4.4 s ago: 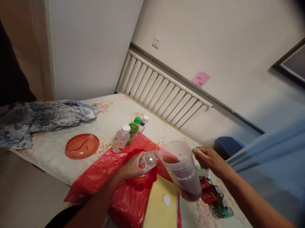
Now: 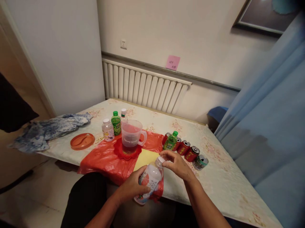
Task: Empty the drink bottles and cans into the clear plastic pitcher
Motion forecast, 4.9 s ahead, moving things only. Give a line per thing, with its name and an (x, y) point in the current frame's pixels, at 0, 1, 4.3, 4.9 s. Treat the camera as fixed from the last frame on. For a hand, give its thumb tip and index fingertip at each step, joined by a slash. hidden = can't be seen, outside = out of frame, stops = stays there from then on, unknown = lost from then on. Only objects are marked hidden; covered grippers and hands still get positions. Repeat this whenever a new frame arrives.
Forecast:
clear bottle with pink and blue label: (149, 181) (151, 179) (178, 149) (177, 150)
white bottle cap: (161, 160) (161, 159) (183, 140) (183, 142)
left hand: (150, 190)/(153, 167) (152, 188)/(154, 165) (121, 177)/(127, 174) (112, 147)/(106, 143)
right hand: (161, 164)/(160, 155) (162, 164)/(161, 151) (177, 157)/(179, 155) (176, 160)/(179, 159)

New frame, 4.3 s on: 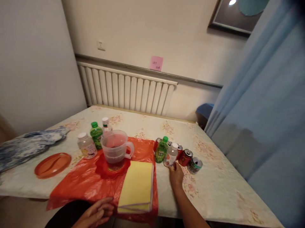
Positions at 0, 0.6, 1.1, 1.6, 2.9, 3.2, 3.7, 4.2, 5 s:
clear bottle with yellow label: (87, 146) (87, 146) hidden hidden (118, 201) (127, 208) (127, 223) (111, 220) (103, 219)
white bottle cap: (82, 136) (82, 136) hidden hidden (117, 170) (133, 176) (138, 188) (151, 176) (135, 180)
left hand: (103, 208)/(113, 199) (90, 169)/(84, 164) unknown
right hand: (171, 165)/(173, 162) (170, 168)/(173, 166) (170, 167)/(172, 166) (170, 167)/(172, 167) (160, 175)/(160, 170) (139, 181)/(138, 168) (136, 191)/(133, 182) (148, 176)/(146, 169) (135, 157)/(137, 151)

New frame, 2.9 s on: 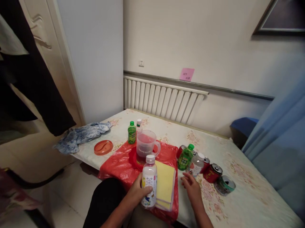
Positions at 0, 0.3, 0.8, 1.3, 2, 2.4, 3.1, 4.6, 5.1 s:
clear plastic pitcher: (145, 146) (145, 146) (145, 146) (145, 146) (145, 146) (145, 145) (160, 149) (195, 186) (194, 185)
clear bottle with yellow label: (149, 183) (154, 192) (154, 204) (142, 196) (136, 194) (133, 195) (134, 193) (155, 190) (156, 191)
white bottle cap: (150, 158) (161, 168) (166, 177) (175, 175) (160, 175) stops
left hand: (152, 188)/(151, 175) (156, 201)/(156, 184) (154, 213)/(157, 194) (144, 202)/(145, 186) (138, 199)/(140, 183) (133, 203)/(137, 186) (135, 203)/(137, 182) (151, 205)/(152, 181) (152, 206)/(153, 182)
right hand: (183, 178)/(183, 174) (166, 173)/(166, 163) (164, 181)/(161, 173) (172, 175)/(170, 169) (162, 154)/(163, 150) (155, 141)/(155, 149) (173, 137)/(176, 147) (197, 167)/(210, 175) (194, 168)/(209, 176)

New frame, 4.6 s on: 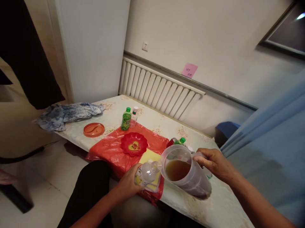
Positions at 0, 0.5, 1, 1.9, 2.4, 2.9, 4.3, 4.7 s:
clear plastic pitcher: (186, 172) (185, 171) (185, 171) (183, 171) (182, 171) (180, 170) (138, 134) (139, 134)
clear bottle with yellow label: (146, 174) (147, 174) (146, 175) (146, 176) (146, 177) (144, 177) (130, 175) (130, 175)
left hand: (141, 187)/(144, 166) (142, 187)/(144, 166) (141, 188)/(144, 167) (140, 188)/(143, 167) (139, 189)/(143, 167) (139, 189)/(142, 168) (125, 189)/(131, 167) (126, 188)/(131, 168)
right hand: (192, 156)/(201, 164) (190, 156)/(200, 164) (189, 156)/(198, 164) (186, 157)/(196, 164) (185, 156)/(194, 163) (182, 157)/(192, 163) (152, 132)/(151, 138) (156, 142)/(155, 144)

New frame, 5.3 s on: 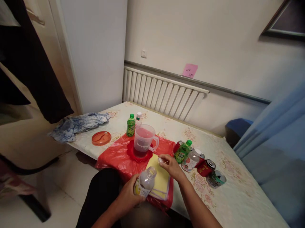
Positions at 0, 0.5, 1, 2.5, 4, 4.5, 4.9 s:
clear bottle with yellow label: (144, 184) (153, 186) (155, 190) (164, 183) (201, 169) stops
white bottle cap: (161, 160) (165, 173) (168, 177) (172, 170) (208, 161) stops
left hand: (142, 198)/(145, 176) (151, 201)/(153, 180) (153, 203)/(156, 181) (165, 197)/(164, 174) (153, 187)/(151, 180) stops
right hand: (160, 164)/(158, 158) (162, 178)/(158, 171) (165, 180)/(160, 174) (163, 195)/(164, 176) (198, 178)/(203, 174) (200, 178)/(203, 173) unknown

